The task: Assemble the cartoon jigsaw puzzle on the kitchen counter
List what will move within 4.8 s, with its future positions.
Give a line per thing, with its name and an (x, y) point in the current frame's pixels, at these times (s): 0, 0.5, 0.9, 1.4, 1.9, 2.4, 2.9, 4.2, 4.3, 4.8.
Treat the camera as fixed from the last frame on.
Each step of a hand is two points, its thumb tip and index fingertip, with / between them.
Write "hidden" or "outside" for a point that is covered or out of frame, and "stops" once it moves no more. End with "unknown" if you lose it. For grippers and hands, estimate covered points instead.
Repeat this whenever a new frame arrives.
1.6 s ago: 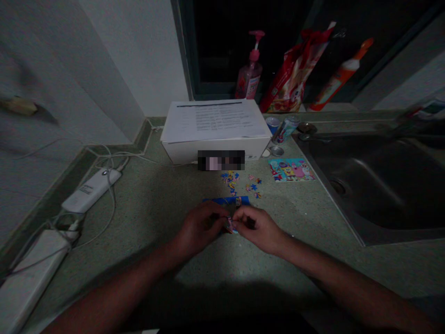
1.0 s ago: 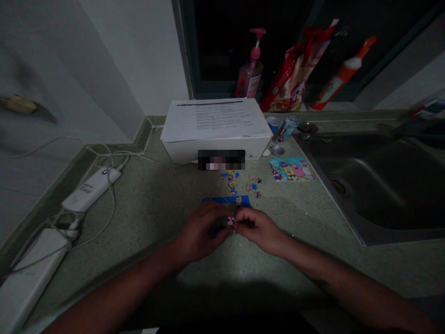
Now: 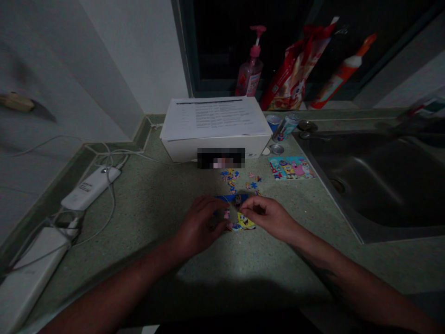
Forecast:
pink jigsaw piece: (227, 215) (226, 213) (225, 212) (226, 213) (229, 209) (233, 203) (234, 204) (234, 204) (234, 204) (238, 204)
left hand: (226, 220)/(230, 208) (224, 215)/(227, 206) (223, 215)/(228, 205) (225, 217)/(228, 207) (227, 211)/(231, 206) (231, 207)/(237, 199) (231, 209)/(237, 201) (231, 208)/(238, 201) (231, 208)/(238, 201) (236, 207)/(239, 198)
right hand: (240, 211)/(241, 215) (248, 202)/(245, 205) (246, 203)/(244, 206) (239, 212)/(238, 216) (255, 194)/(252, 196) (252, 199)/(248, 200) (251, 200)/(247, 202) (250, 202)/(246, 204) (250, 203)/(246, 204) (238, 207)/(239, 210)

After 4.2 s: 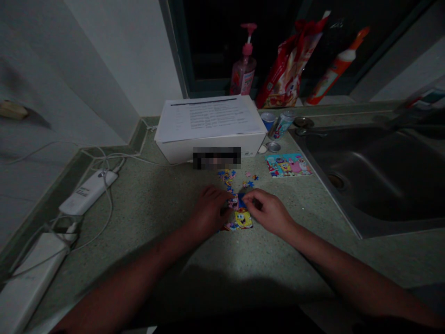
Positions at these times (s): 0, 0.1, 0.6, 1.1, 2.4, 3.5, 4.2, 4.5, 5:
right hand: (247, 201)/(243, 203) (247, 202)/(243, 203) (234, 206)/(236, 209) (240, 203)/(242, 207) (245, 201)/(240, 199) (244, 204)/(239, 204) stops

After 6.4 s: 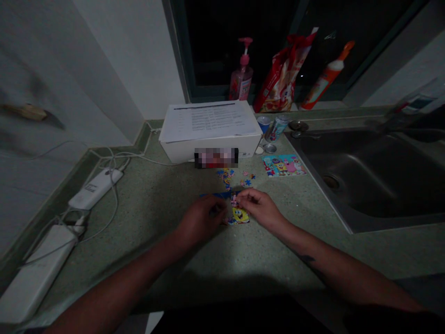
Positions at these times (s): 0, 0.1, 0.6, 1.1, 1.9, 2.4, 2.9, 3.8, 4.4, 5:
pink jigsaw piece: (234, 199) (234, 199) (228, 204) (228, 205) (225, 208) (226, 211) (227, 211) (254, 182) stops
left hand: (221, 211)/(224, 210) (220, 212)/(224, 213) (224, 209)/(226, 210) (222, 207)/(221, 209) (220, 211)/(220, 201) (221, 214)/(224, 208) (222, 215)/(224, 209) (194, 192)/(198, 186) (189, 189)/(191, 185) (189, 189)/(192, 185)
right hand: (234, 199)/(235, 203) (233, 200)/(234, 203) (227, 204)/(230, 207) (227, 208)/(230, 212) (231, 210)/(226, 205) (231, 213)/(226, 209) (230, 214)/(226, 209) (254, 184)/(252, 183) stops

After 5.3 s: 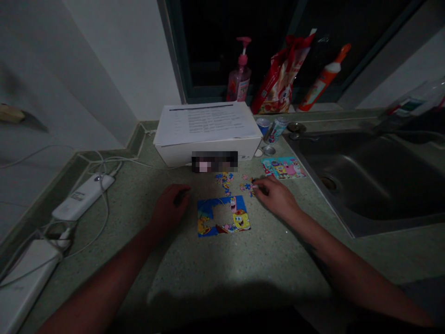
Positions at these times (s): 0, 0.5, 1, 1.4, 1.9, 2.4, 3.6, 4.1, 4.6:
yellow patterned jigsaw piece: (227, 182) (227, 182) (227, 182) (227, 182) (228, 181) (229, 182) (231, 198) (225, 242) (227, 243)
left hand: (187, 195)/(189, 191) (187, 194)/(189, 190) (187, 195)/(189, 190) (187, 195)/(190, 191) (187, 195)/(190, 191) (187, 195)/(190, 191) (193, 203)/(198, 200) (220, 245)/(226, 249) (222, 246)/(226, 238)
right hand: (255, 187)/(252, 186) (255, 187)/(252, 184) (242, 189)/(237, 187) (245, 189)/(240, 186) (231, 185)/(225, 178) (231, 183)/(227, 180) (235, 200)/(235, 200) (229, 244)/(231, 242) (226, 239)/(229, 237)

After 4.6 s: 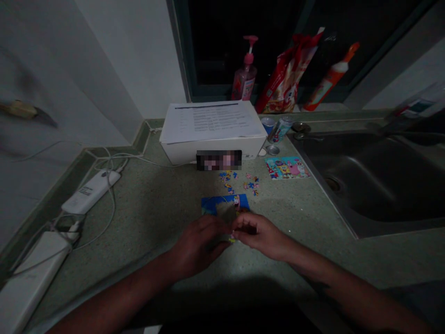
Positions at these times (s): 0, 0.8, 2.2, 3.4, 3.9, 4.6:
yellow patterned jigsaw piece: (232, 239) (230, 238) (232, 203) (232, 204) (235, 208) hidden
left hand: (226, 242)/(230, 235) (227, 242)/(236, 231) (227, 210)/(235, 203) (228, 210)/(237, 201) (230, 220)/(239, 211) (231, 222)/(240, 214)
right hand: (230, 236)/(233, 234) (228, 237)/(230, 228) (247, 204)/(241, 201) stops

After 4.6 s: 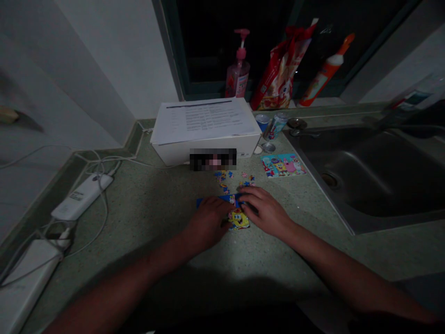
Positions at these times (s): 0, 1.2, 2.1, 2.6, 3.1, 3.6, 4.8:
yellow patterned jigsaw piece: hidden (217, 217) (221, 221) (220, 220) (217, 218) (219, 219) (226, 219)
left hand: (226, 223)/(236, 214) (216, 222)/(217, 214) (222, 226)/(222, 214) (220, 225)/(221, 214) (215, 221)/(217, 212) (219, 225)/(219, 214) (211, 215)/(213, 212)
right hand: (243, 204)/(235, 202) (242, 204)/(236, 203) (232, 218)/(226, 216) (235, 212)/(229, 211) (235, 209)/(230, 210) (236, 210)/(229, 210) (226, 215)/(228, 215)

